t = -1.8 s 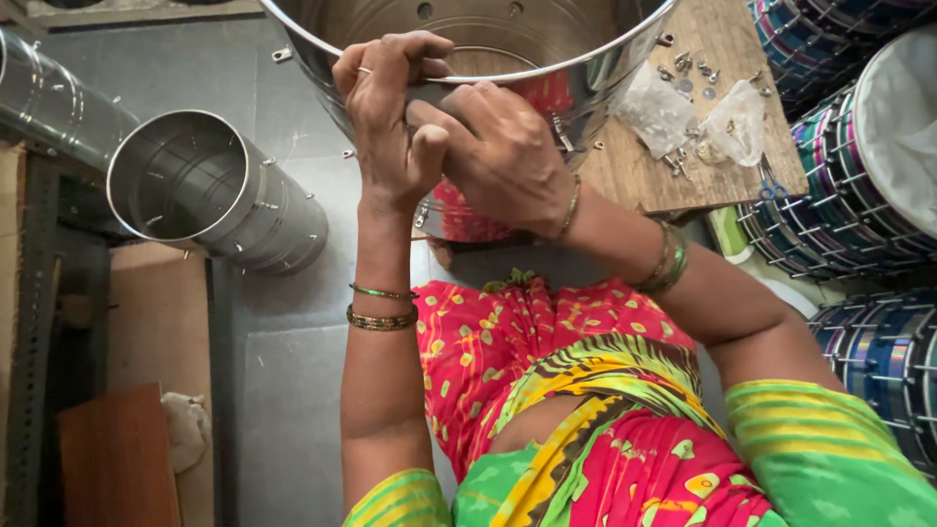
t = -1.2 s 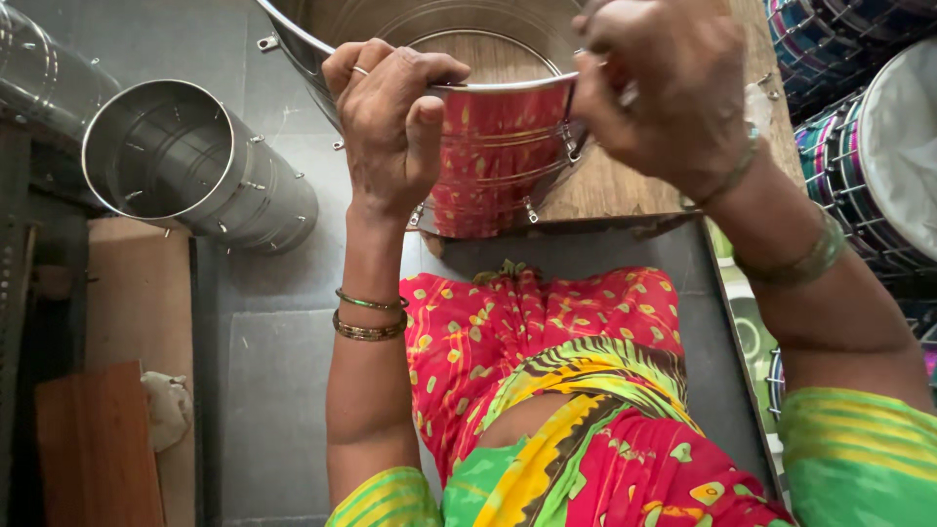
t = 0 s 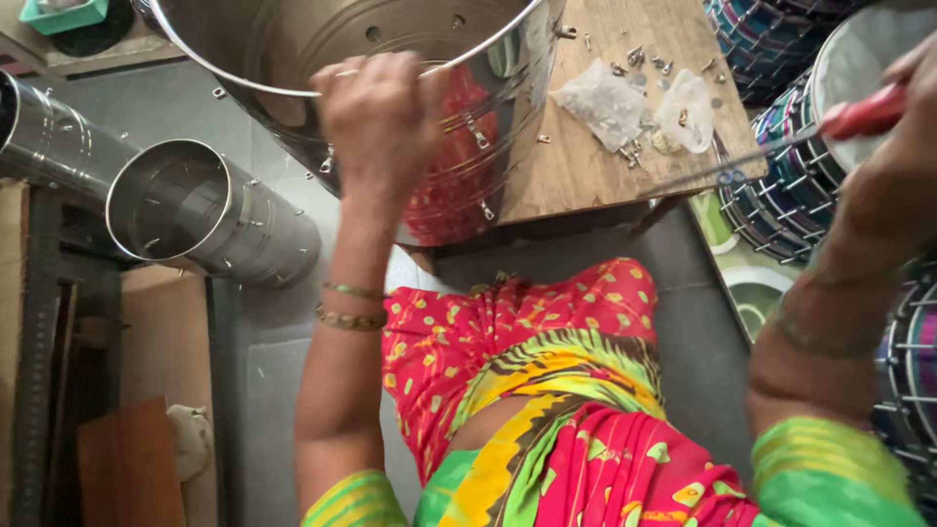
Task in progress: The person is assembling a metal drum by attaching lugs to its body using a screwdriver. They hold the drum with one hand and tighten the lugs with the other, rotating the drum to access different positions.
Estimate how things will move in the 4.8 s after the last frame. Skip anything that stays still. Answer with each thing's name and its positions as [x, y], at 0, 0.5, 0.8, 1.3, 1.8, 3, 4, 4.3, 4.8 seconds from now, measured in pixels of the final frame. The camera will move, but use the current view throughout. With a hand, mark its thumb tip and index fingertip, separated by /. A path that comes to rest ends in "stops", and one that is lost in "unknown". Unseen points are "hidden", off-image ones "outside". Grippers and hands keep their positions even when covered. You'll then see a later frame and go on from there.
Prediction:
large shiny steel drum shell: [395, 88] [360, 73] [365, 66] [412, 102] [373, 109] [364, 96] [373, 80] [395, 82] [388, 80]
red-handled screwdriver: [813, 132] [752, 255] [727, 248] [690, 142] [550, 78] [484, 87] [536, 106] [558, 117] [514, 168]
left hand: [441, 67]/[412, 80] outside outside [435, 84]/[372, 80] [427, 74]/[360, 96] [417, 81]/[359, 100] [415, 115]/[362, 113] [413, 132]/[372, 108] [411, 123]/[370, 108]
right hand: [868, 65]/[866, 77] [794, 219]/[819, 219] [775, 210]/[797, 203] [746, 94]/[791, 78] [606, 50]/outside [509, 78]/[511, 60] [530, 115]/[557, 84] [553, 128]/[585, 101] [524, 169]/[528, 169]

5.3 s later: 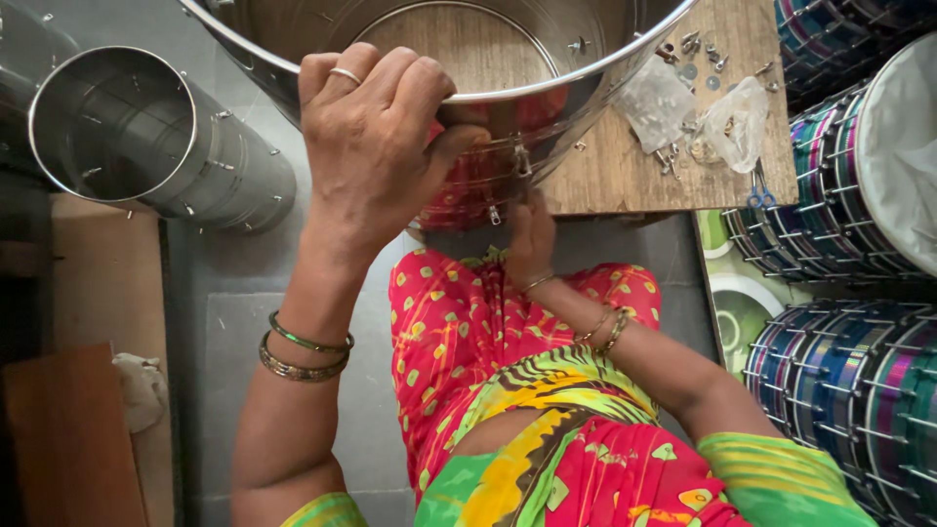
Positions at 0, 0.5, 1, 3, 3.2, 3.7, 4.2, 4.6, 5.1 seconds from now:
large shiny steel drum shell: [447, 81] [452, 89] [457, 74] [479, 94] [483, 92] [482, 109] [491, 109] [484, 105] [497, 82]
red-handled screwdriver: [524, 193] [507, 201] [502, 208] [755, 202] [736, 196] [699, 136] [594, 137] [587, 106] [633, 154]
left hand: [476, 137]/[432, 110] [488, 133]/[441, 106] [503, 133]/[458, 101] [462, 79]/[394, 29] [476, 84]/[402, 44] [486, 85]/[418, 42] [498, 84]/[420, 44] [488, 99]/[414, 62] [486, 121]/[388, 84]
right hand: [521, 206]/[513, 197] [505, 211]/[491, 216] [488, 226]/[493, 222] [772, 229]/[789, 207] [770, 216]/[786, 190] [755, 125]/[738, 113] [639, 109]/[668, 111] [653, 107]/[661, 83] [651, 165]/[679, 140]

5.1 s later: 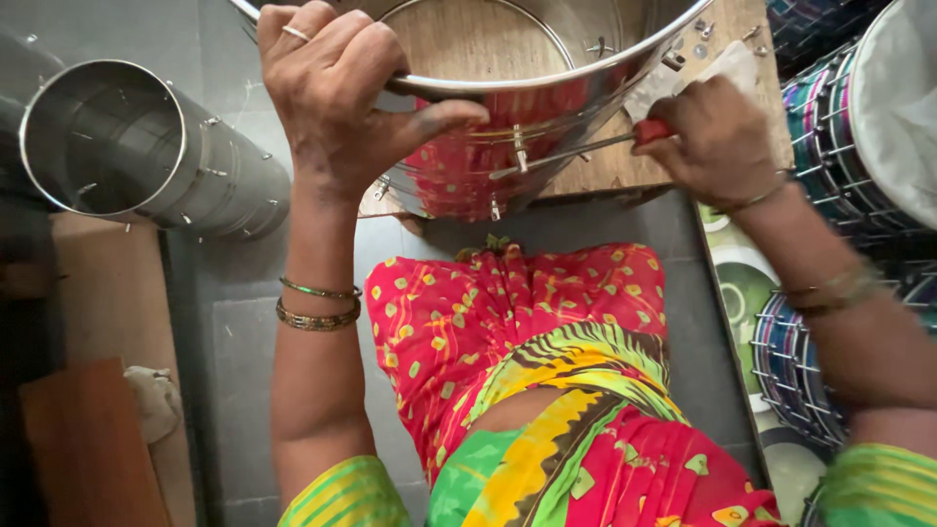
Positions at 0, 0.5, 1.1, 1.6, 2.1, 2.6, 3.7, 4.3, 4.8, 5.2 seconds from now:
large shiny steel drum shell: [476, 81] [481, 82] [486, 75] [486, 83] [486, 83] [486, 83] [487, 67] [506, 60] [564, 74] [564, 74]
red-handled screwdriver: [615, 139] [526, 188] [431, 228] [468, 205] [452, 208] [461, 205] hidden [580, 110] [712, 278] [685, 238]
left hand: [468, 121]/[369, 93] [496, 119]/[395, 88] [527, 117]/[432, 88] [421, 207]/[385, 185] [414, 217]/[417, 205] [403, 220]/[400, 206] [613, 96]/outside [599, 53]/[592, 2] [669, 298]/[709, 282] [672, 291]/[679, 254]
right hand: [633, 148]/[658, 121] [515, 210]/[518, 210] [440, 207]/[428, 218] [440, 213]/[420, 217] [482, 236]/[482, 219] [580, 174]/[570, 165] [526, 218]/[526, 196] [555, 203]/[549, 175] [645, 232]/[568, 229] [676, 219]/[663, 217]

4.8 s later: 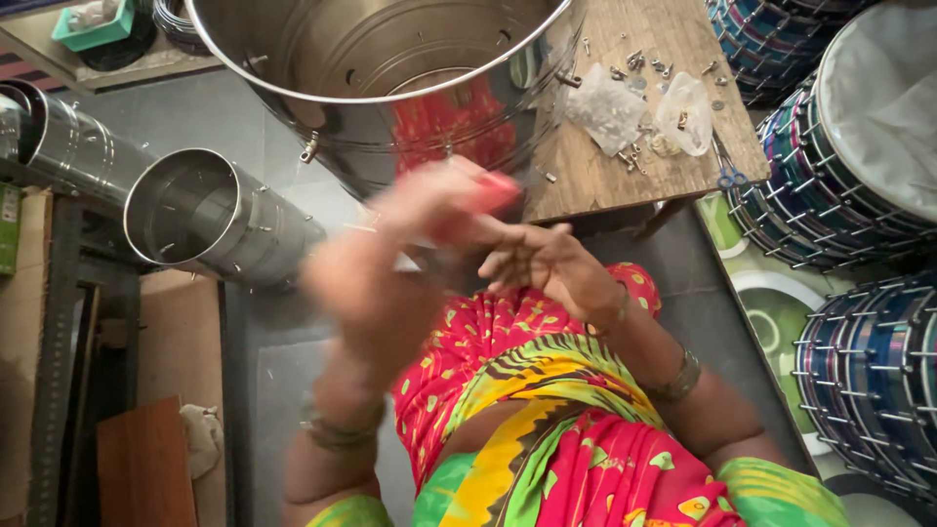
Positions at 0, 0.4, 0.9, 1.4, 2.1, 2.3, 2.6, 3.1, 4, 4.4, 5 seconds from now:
large shiny steel drum shell: [395, 85] [395, 85] [388, 69] [373, 62] [360, 64] [365, 63] [361, 59] [381, 80] [373, 89] [378, 93] [349, 175]
red-handled screwdriver: [486, 198] [622, 232] [607, 93] [589, 85] [595, 77] [583, 62] [585, 54] [592, 79] [602, 209] [575, 213] [562, 207]
left hand: [471, 222]/[470, 195] [563, 257]/[554, 221] [506, 45]/[468, 70] [505, 54]/[470, 80] [309, 63]/[287, 118] [319, 70]/[292, 122] [320, 76]/[297, 126] [310, 74]/[299, 119] [508, 180]/[462, 193] [520, 241]/[475, 261] [445, 273]/[423, 306]
right hand: [556, 219]/[500, 228] [610, 216]/[600, 215] [589, 74]/[576, 102] [574, 77]/[572, 102] [584, 46]/[567, 70] [568, 41]/[560, 67] [568, 43]/[566, 70] [577, 69]/[574, 97] [591, 185]/[583, 184] [567, 182]/[558, 182] [543, 199]/[536, 189]

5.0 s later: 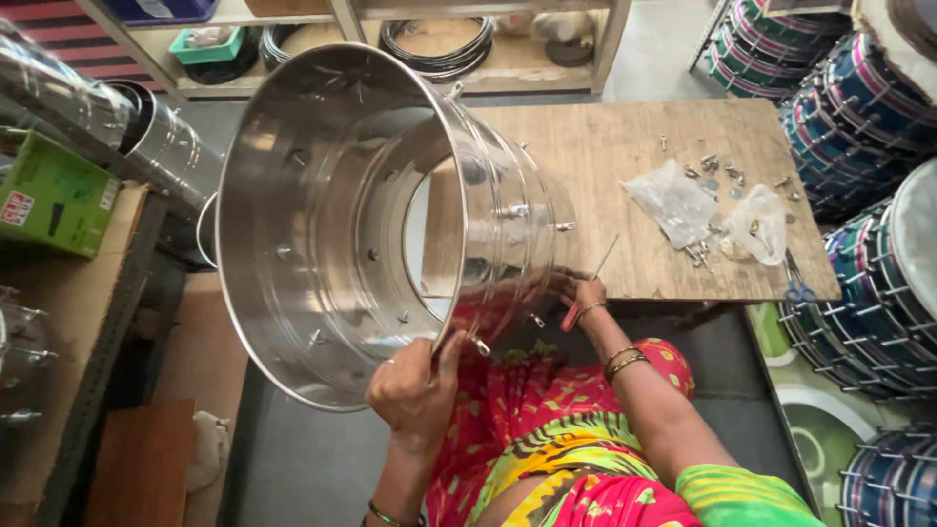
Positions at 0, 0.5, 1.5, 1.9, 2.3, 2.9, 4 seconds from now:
large shiny steel drum shell: [395, 227] [394, 281] [227, 438] [216, 425] [195, 443] [328, 326] [486, 265]
red-handled screwdriver: [589, 285] [593, 280] [508, 293] [540, 300] [528, 300] [676, 338] [716, 389]
left hand: [461, 335]/[434, 361] [448, 399]/[416, 429] outside outside outside [328, 507]/[303, 470] [335, 337]/[338, 346]
right hand: [571, 274]/[566, 263] [573, 279]/[563, 260] [490, 292]/[477, 308] [521, 297]/[507, 305] [502, 307]/[487, 311] [640, 332]/[618, 332] [721, 353]/[701, 351]

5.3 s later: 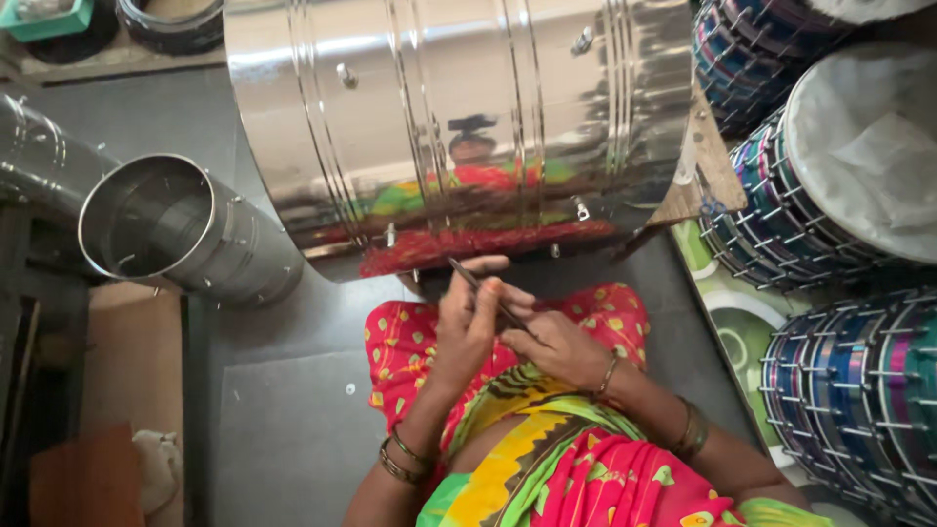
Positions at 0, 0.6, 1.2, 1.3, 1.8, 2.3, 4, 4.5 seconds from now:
large shiny steel drum shell: [461, 124] [461, 124] [420, 95] [417, 98] [415, 102] [403, 103] [402, 86] [405, 119]
red-handled screwdriver: [495, 297] [673, 207] [670, 58] [675, 56] [652, 40] [617, 102] hidden [636, 104]
left hand: [491, 276]/[493, 253] [398, 130]/[374, 114] [341, 63]/[344, 51] [338, 67]/[341, 54] [322, 91]/[301, 72] [309, 83]/[300, 66] [318, 87]/[312, 81] [310, 78]/[300, 73]
right hand: [505, 332]/[489, 304] [684, 217]/[680, 204] [713, 88]/[713, 67] [712, 84]/[711, 62] [695, 56]/[689, 37] [637, 140]/[661, 120] unknown

